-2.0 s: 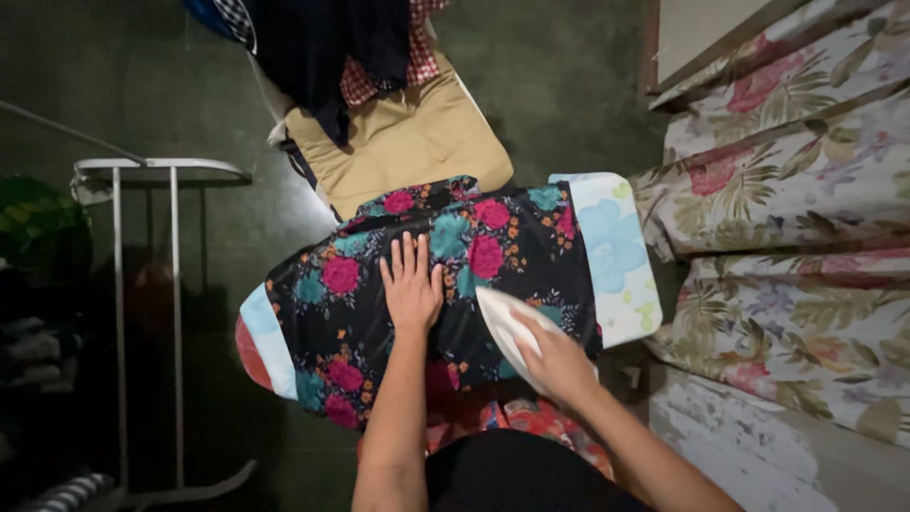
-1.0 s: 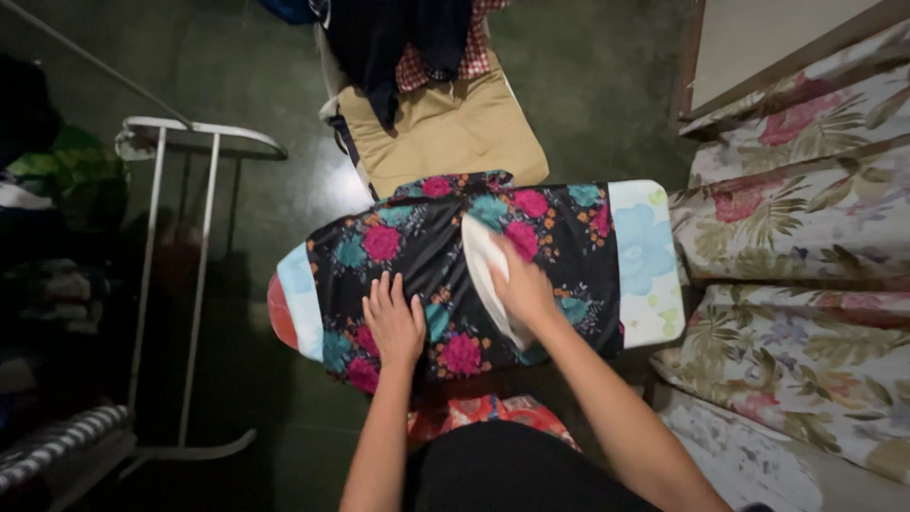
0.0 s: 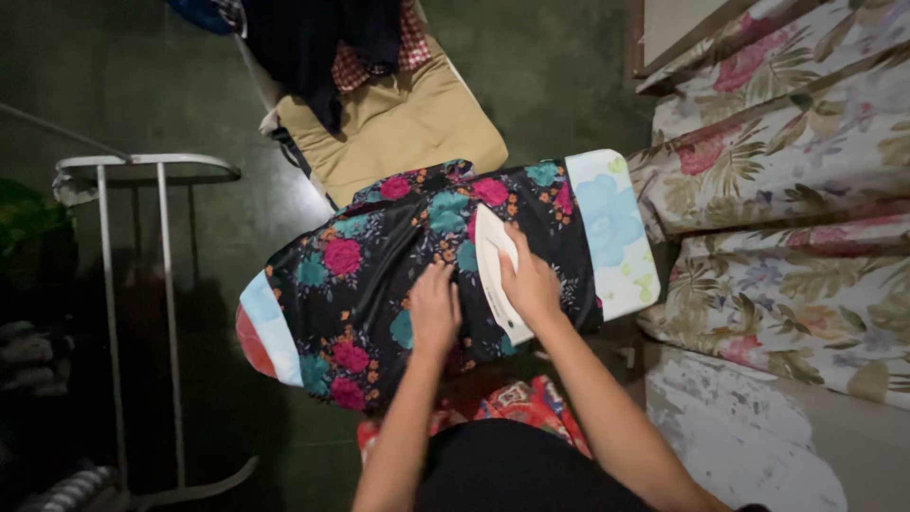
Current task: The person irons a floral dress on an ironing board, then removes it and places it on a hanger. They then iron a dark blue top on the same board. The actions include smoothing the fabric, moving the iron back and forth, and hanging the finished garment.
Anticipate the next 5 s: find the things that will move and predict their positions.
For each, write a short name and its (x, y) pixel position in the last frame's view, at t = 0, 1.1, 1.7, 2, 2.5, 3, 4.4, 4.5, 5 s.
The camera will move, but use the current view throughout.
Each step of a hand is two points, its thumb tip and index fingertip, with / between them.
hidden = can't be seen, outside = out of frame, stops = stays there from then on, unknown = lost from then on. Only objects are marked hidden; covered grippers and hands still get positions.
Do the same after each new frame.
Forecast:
white clothes iron: (503, 274) (548, 242) (573, 260) (546, 294) (498, 307) (462, 319) (344, 291) (340, 308) (312, 296)
left hand: (453, 284)/(447, 264) (473, 305)/(452, 275) (472, 306)/(452, 275) (473, 301)/(452, 270) (383, 237)/(371, 218) (372, 226)/(358, 218) (263, 362)/(266, 353) (261, 362)/(264, 354) (254, 363)/(248, 360)
right hand: (504, 259)/(510, 229) (546, 228)/(554, 199) (574, 240)/(585, 214) (544, 284)/(547, 250) (495, 312)/(483, 282) (455, 330)/(445, 300) (331, 268)/(339, 238) (331, 293)/(336, 260) (298, 284)/(305, 251)

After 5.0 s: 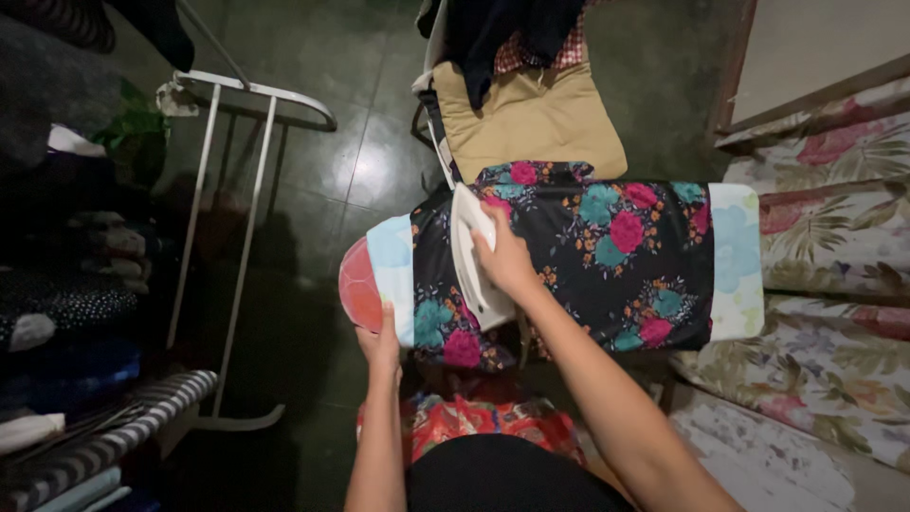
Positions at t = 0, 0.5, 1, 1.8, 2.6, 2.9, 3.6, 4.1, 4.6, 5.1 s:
white clothes iron: (481, 257) (459, 267) (440, 284) (476, 337) (501, 297) (525, 332) (577, 337) (601, 336) (611, 315) (639, 309)
left hand: (388, 308)/(373, 304) (390, 307)/(371, 305) (390, 309)/(371, 305) (390, 308)/(376, 308) (388, 309)/(371, 307) (389, 311)/(378, 303) (394, 313)/(385, 306) (389, 312)/(386, 310) (518, 297)/(516, 278) (573, 290)/(572, 264)
right hand: (473, 243)/(484, 214) (456, 242)/(465, 218) (432, 261)/(440, 232) (472, 330)/(477, 298) (500, 279)/(510, 250) (528, 315)/(539, 285) (581, 322)/(591, 294) (604, 324)/(614, 298) (612, 303)/(620, 273) (642, 299)/(648, 270)

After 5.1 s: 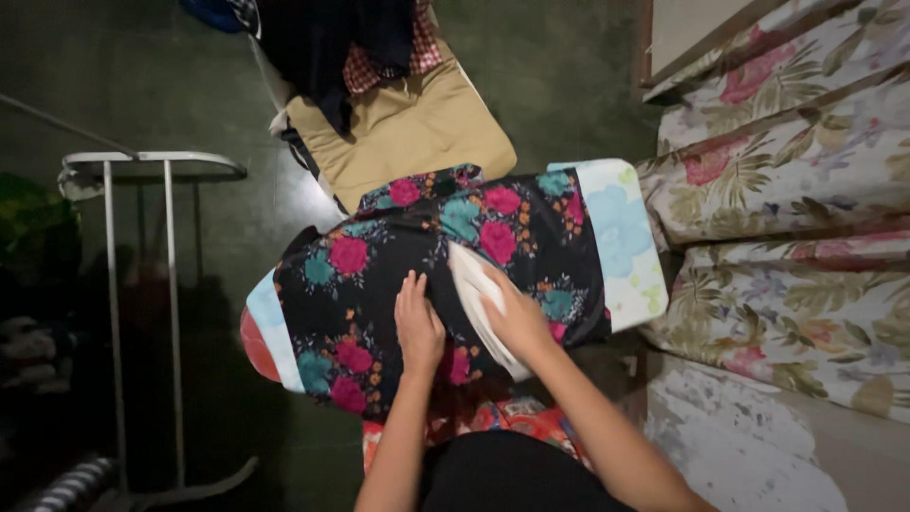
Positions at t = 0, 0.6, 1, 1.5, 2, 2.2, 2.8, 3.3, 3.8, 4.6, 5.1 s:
white clothes iron: (485, 306) (529, 303) (540, 255) (560, 266) (585, 268) (583, 248) (591, 267) (564, 240) (535, 251) (504, 327) (420, 324)
left hand: (428, 298)/(422, 272) (461, 302)/(444, 272) (461, 300)/(445, 270) (501, 287)/(493, 258) (515, 286)/(502, 255) (516, 285)/(503, 254) (516, 287)/(503, 254) (511, 287)/(501, 255) (471, 313)/(458, 283) (381, 352)/(354, 335) (294, 359)/(306, 348)
right hand: (485, 296)/(488, 264) (530, 288)/(540, 257) (539, 238)/(549, 213) (559, 245)/(570, 218) (587, 247)/(600, 221) (586, 229)/(599, 204) (589, 252)/(600, 225) (564, 227)/(572, 199) (533, 235)/(539, 205) (498, 345)/(476, 315) (415, 326)/(401, 294)

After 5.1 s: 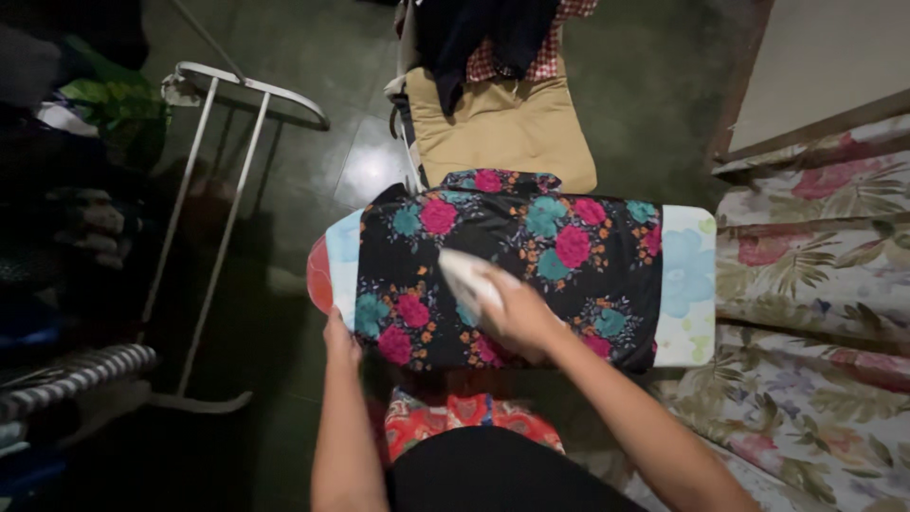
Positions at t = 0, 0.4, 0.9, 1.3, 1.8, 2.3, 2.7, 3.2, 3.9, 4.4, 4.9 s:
white clothes iron: (488, 297) (447, 281) (397, 293) (363, 303) (375, 295) (416, 282) (441, 263) (485, 302) (498, 265) (536, 307) (572, 316)
left hand: (335, 302)/(347, 296) (328, 304)/(342, 304) (329, 303)/(332, 298) (329, 299)/(336, 295) (327, 302)/(332, 301) (322, 302)/(325, 296) (322, 302)/(327, 300) (325, 302)/(339, 303) (349, 278)/(332, 265) (462, 296)/(452, 263) (472, 286)/(467, 254)
right hand: (484, 297)/(478, 265) (450, 268)/(455, 241) (407, 293)/(410, 262) (366, 304)/(367, 272) (383, 295)/(390, 269) (423, 265)/(433, 238) (446, 244)/(459, 219) (491, 285)/(506, 259) (490, 253)/(501, 226) (530, 281)/(540, 256) (567, 295)/(581, 270)

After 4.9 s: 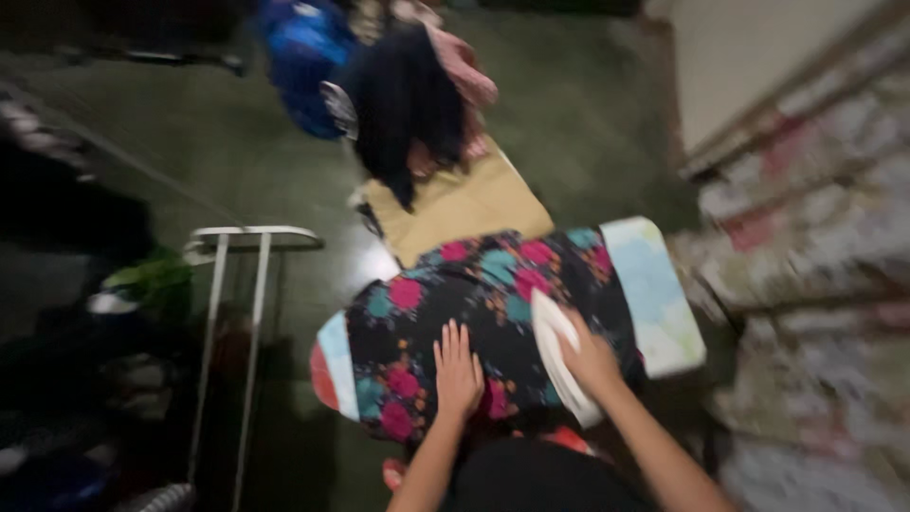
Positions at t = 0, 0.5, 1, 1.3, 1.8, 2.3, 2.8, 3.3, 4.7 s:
white clothes iron: (563, 356) (601, 338) (639, 317) (636, 284) (694, 371) (694, 257) (682, 285) stops
black floral dress: (486, 336) (486, 336) (486, 336) (486, 336) (486, 336) (486, 336) (487, 328) (491, 332) (492, 315)
left hand: (475, 356)/(461, 326) (517, 346)/(498, 314) (517, 348)/(497, 316) (519, 351)/(500, 318) (499, 349)/(485, 318) (385, 363)/(355, 347) (361, 375)/(333, 377) (375, 381)/(370, 373) (396, 406)/(397, 408)
right hand: (560, 337)/(566, 311) (588, 335)/(598, 309) (616, 322)/(628, 297) (615, 279)/(624, 257) (675, 363)/(683, 364) (685, 274)/(690, 270) (639, 328)/(641, 339) (612, 327)/(608, 325) (618, 340)/(635, 323)

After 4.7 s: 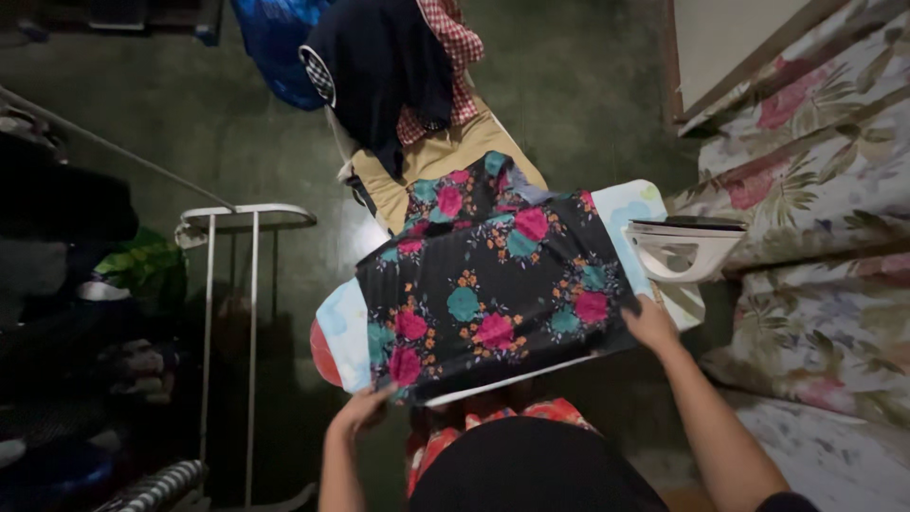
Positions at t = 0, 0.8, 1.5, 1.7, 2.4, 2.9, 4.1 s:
white clothes iron: (682, 250) (682, 250) (704, 261) (701, 240) (624, 260) (644, 260) (595, 266)
left hand: (398, 383)/(399, 384) (344, 286)/(337, 290) (561, 334)/(549, 298) (555, 333)/(537, 300) (548, 334)/(526, 304) (546, 335)/(523, 305) (499, 349)/(471, 323)
right hand: (619, 309)/(635, 292) (601, 203)/(614, 189) (694, 295)/(720, 289) (702, 276)/(718, 269) (616, 254)/(622, 234) (638, 252)/(647, 234) (588, 264)/(593, 241)

